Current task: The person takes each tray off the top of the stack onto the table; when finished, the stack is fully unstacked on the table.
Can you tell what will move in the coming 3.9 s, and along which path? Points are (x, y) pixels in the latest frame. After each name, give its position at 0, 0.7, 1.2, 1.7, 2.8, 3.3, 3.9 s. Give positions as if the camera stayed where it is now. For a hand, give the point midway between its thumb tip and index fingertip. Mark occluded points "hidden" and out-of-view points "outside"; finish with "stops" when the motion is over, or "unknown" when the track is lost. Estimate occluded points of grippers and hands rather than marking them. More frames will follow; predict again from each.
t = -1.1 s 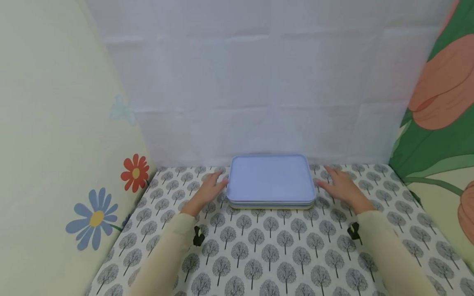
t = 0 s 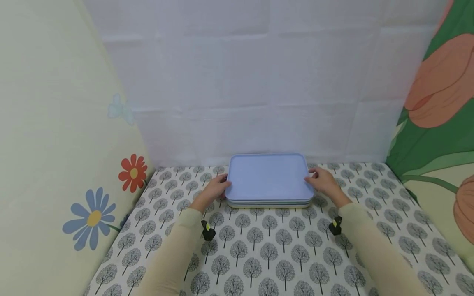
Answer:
light blue tray: (269, 178) (269, 178) (270, 176) (270, 174) (278, 181) (280, 192) (283, 212)
right hand: (291, 174) (294, 176) (295, 171) (294, 169) (300, 177) (304, 187) (312, 206)

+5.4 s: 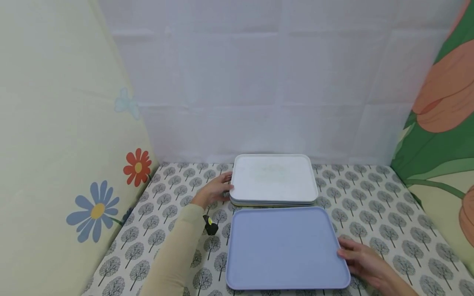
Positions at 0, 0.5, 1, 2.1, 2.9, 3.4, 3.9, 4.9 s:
right hand: (319, 242) (314, 242) (311, 243) (314, 222) (306, 198) (303, 187) (299, 182) (297, 182)

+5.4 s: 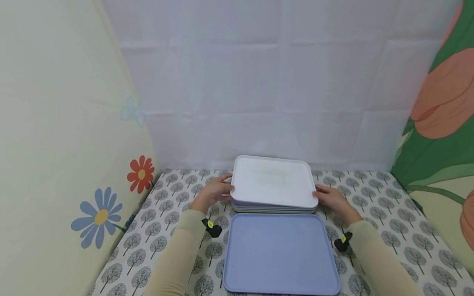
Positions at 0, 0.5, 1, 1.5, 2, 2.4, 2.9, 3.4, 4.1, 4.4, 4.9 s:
white tray: (273, 181) (273, 180) (268, 177) (255, 175) (240, 178) (229, 180) (217, 180) (206, 180) (192, 183) (187, 184) (188, 188)
left hand: (218, 180) (218, 178) (213, 178) (200, 176) (186, 179) (175, 181) (163, 181) (152, 182) (137, 185) (133, 187) (133, 189)

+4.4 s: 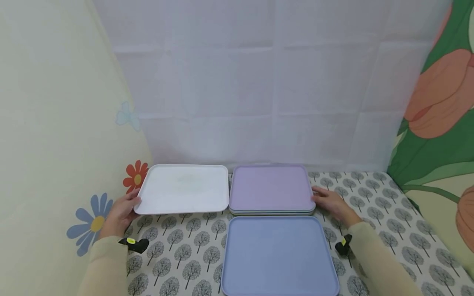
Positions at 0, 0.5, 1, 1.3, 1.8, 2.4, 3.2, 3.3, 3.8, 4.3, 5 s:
left hand: (129, 192) (130, 194) (132, 192) (136, 190) (155, 184) (187, 184) (212, 187) (213, 188) (217, 191) stops

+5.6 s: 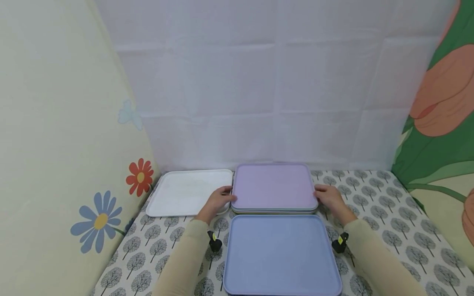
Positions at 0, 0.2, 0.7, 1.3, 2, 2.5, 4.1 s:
lilac tray: (274, 187) (275, 187) (274, 186) (275, 186) (276, 182) (276, 184) (302, 185)
right hand: (299, 189) (299, 188) (298, 187) (299, 184) (298, 178) (298, 183) (325, 184)

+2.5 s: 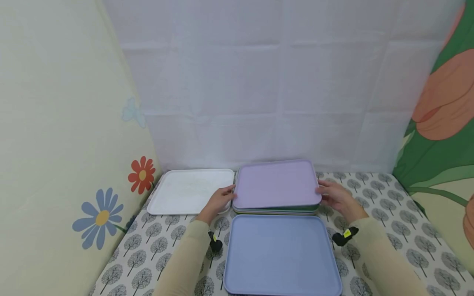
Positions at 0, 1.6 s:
lilac tray: (277, 184) (303, 186)
right hand: (299, 184) (326, 185)

